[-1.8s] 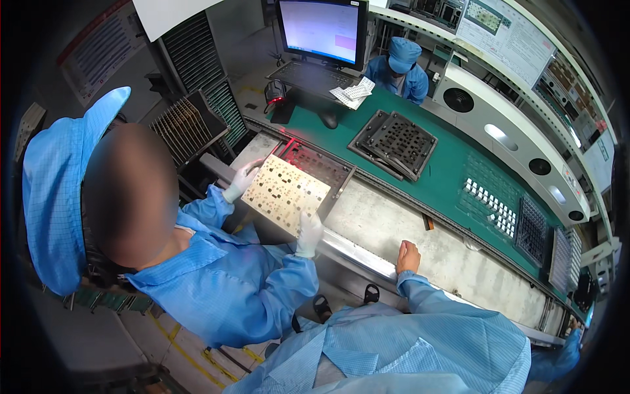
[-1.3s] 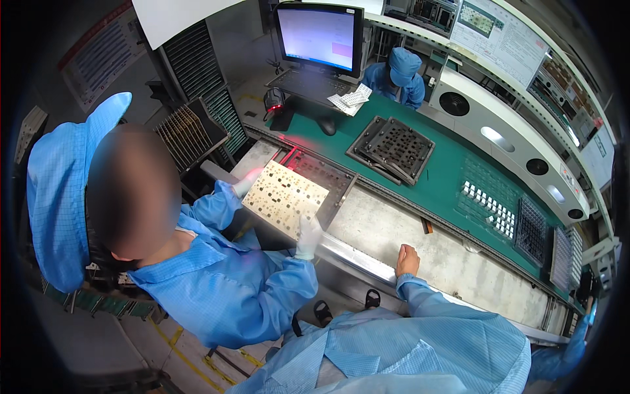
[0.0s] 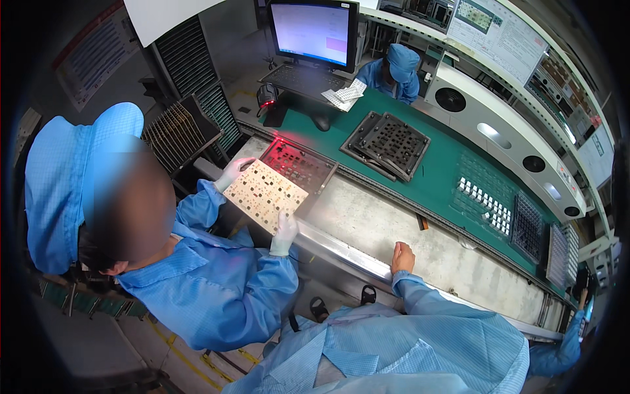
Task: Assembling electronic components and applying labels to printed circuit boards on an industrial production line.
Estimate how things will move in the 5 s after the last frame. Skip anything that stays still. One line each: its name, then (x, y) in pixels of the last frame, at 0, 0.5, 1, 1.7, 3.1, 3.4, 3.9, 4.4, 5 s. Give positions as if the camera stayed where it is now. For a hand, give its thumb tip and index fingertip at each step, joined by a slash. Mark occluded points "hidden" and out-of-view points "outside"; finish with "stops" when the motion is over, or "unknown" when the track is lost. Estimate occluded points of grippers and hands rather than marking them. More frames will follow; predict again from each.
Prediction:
black carrier frame with cream circuit board: (295, 173) (295, 173) (295, 173) (295, 173) (405, 240) (406, 244) (402, 249) stops
left hand: (285, 217)/(284, 209) (282, 193)/(277, 185) (268, 199)/(288, 192) (370, 279)/(370, 266) (407, 290)/(399, 263) (372, 260)/(373, 245) (351, 256)/(354, 238) (328, 269)/(336, 261) (336, 264)/(342, 262)
right hand: (398, 244)/(398, 245) (387, 245)/(387, 246) (378, 261)/(379, 260) (403, 259)/(401, 259) (417, 273)/(416, 271) (414, 250)/(420, 242) (413, 242)/(419, 243) (404, 305)/(409, 294) (384, 286)/(387, 260)

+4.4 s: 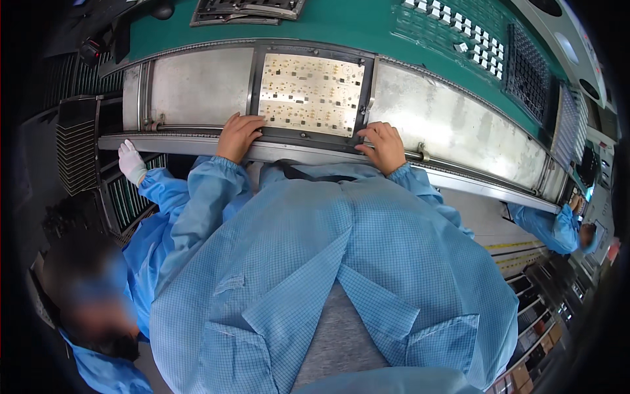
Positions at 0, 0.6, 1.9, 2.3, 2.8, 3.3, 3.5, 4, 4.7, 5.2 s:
black carrier frame with cream circuit board: (310, 95) (318, 89) (329, 105) (312, 101) (286, 99) (368, 111) stops
small white block component: (461, 47) (461, 47) (461, 47) (461, 47) (461, 47) (461, 47) (412, 32) (389, 31) (372, 61) (360, 82)
small black round component: hidden hidden hidden hidden hidden hidden hidden (468, 68) (397, 115) (398, 116)
left hand: (257, 131)/(261, 119) (262, 123)/(268, 118) (295, 61)/(296, 48) (277, 62)/(275, 56) (241, 62)/(242, 59) (303, 54)/(310, 42) (381, 36)/(385, 24) (360, 32)/(367, 26) (334, 87)/(344, 67) (348, 88)/(356, 76)
right hand: (360, 148)/(362, 133) (329, 127)/(320, 97) (341, 144)/(339, 118) (316, 137)/(318, 114) (285, 134)/(287, 112) (399, 78)/(403, 70) (477, 75)/(484, 75) (464, 68)/(474, 68) (394, 120)/(399, 109) (396, 121)/(400, 110)

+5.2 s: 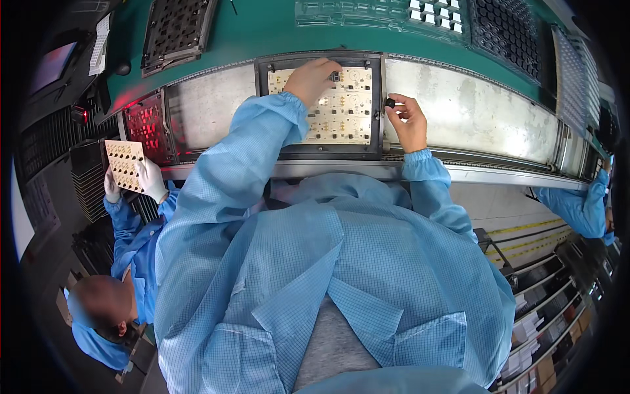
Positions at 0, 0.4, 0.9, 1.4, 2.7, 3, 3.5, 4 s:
small white block component: (335, 76) (335, 76) (342, 76) (352, 83) stops
small black round component: (390, 102) (390, 101) (392, 92) (373, 77) (424, 61) (372, 78) stops
left hand: (332, 83)/(337, 69) (331, 81)/(340, 70) (339, 76)/(339, 70) (344, 94)/(344, 86) (369, 94)/(372, 84) (323, 111)/(315, 85) (257, 121)/(251, 97) (406, 20)/(415, 11)
right hand: (388, 108)/(391, 96) (387, 107)/(391, 94) (391, 98)/(394, 83) (399, 76)/(393, 66) (450, 74)/(441, 62) (436, 86)/(433, 73) (485, 44)/(490, 34) (483, 51)/(488, 44)

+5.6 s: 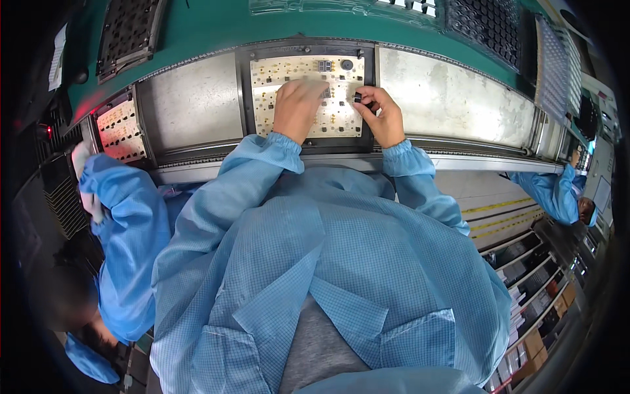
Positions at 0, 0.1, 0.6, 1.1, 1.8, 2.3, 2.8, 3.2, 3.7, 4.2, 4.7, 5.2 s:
small white block component: (326, 93) (324, 95) (331, 95) (343, 92) (368, 90) (371, 93) (388, 91) (364, 97) stops
small black round component: (358, 98) (356, 99) (364, 100) (370, 98) (377, 95) (368, 97) (383, 90) (381, 92) (387, 81) stops
small white block component: hidden hidden hidden hidden hidden hidden hidden hidden outside outside (287, 123) (339, 114)
small black round component: hidden hidden hidden hidden hidden hidden hidden hidden (483, 27) (475, 60) (406, 117) (401, 111)
left hand: (320, 101)/(327, 84) (317, 103)/(324, 87) (328, 96)/(331, 87) (344, 88)/(344, 85) (381, 89)/(380, 83) (388, 93)/(386, 87) (402, 97)/(402, 91) (377, 58)/(380, 48) (360, 2)/outside (317, 14)/(324, 12) (296, 120)/(301, 102) (322, 123)/(329, 109)
right hand: (357, 105)/(360, 92) (355, 107)/(358, 93) (360, 106)/(365, 93) (379, 102)/(379, 87) (401, 97)/(410, 87) (409, 103)/(417, 90) (422, 104)/(431, 95) (409, 107)/(422, 99) (478, 26)/(485, 21) (465, 58)/(472, 55) (409, 109)/(406, 109) (404, 106)/(404, 102)

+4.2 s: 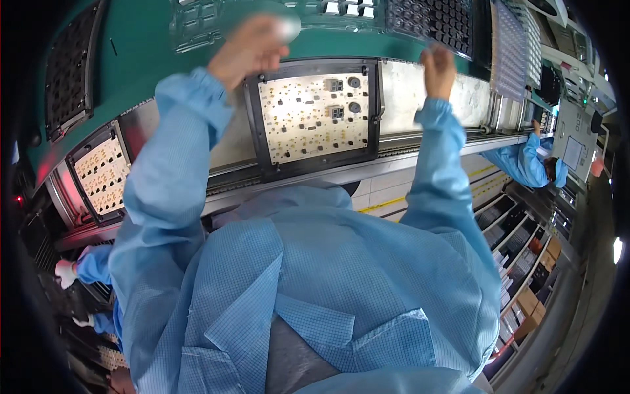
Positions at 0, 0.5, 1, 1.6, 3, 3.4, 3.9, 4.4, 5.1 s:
small white block component: (286, 29) (273, 158) (311, 136) (314, 137) (332, 137) stops
small black round component: (429, 51) (367, 112) (362, 107) (360, 111) (372, 102) (377, 103) (387, 101) (399, 101) (411, 105)
left hand: (275, 30)/(282, 26) (267, 135)/(268, 116) (289, 131)/(294, 117) (296, 124)/(299, 116) (313, 112)/(316, 99) (312, 112)/(316, 100) (315, 112)/(319, 100) (314, 111)/(322, 99) (319, 115)/(327, 102)
right hand: (419, 50)/(426, 46) (369, 104)/(366, 104) (364, 102)/(363, 98) (358, 110)/(361, 103) (376, 112)/(374, 97) (379, 110)/(379, 99) (388, 109)/(390, 97) (401, 109)/(401, 95) (413, 113)/(413, 100)

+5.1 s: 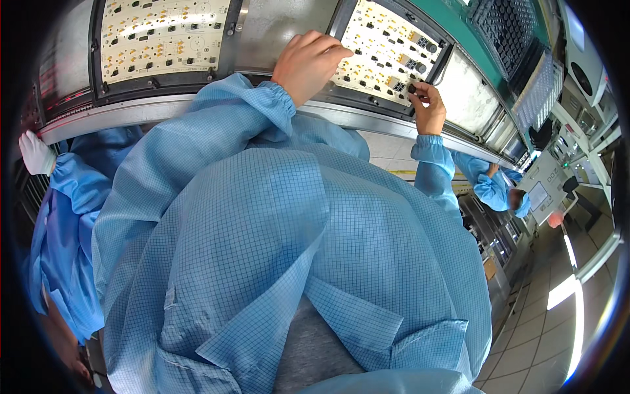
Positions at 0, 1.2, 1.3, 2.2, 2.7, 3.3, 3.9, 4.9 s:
small black round component: (411, 89) (411, 86) (413, 84) hidden hidden hidden hidden (430, 85)
left hand: (334, 63)/(347, 54) (326, 77)/(338, 67) (325, 83)/(338, 74) (334, 71)/(344, 66) (256, 11)/outside (225, 7)/outside (172, 15)/outside (135, 20)/(121, 8)
right hand: (411, 95)/(415, 85) (414, 92)/(413, 83) (413, 91)/(413, 82) (411, 80)/(414, 72) (429, 82)/(422, 80) (426, 18)/(434, 11) (406, 89)/(421, 91) (447, 95)/(447, 93)

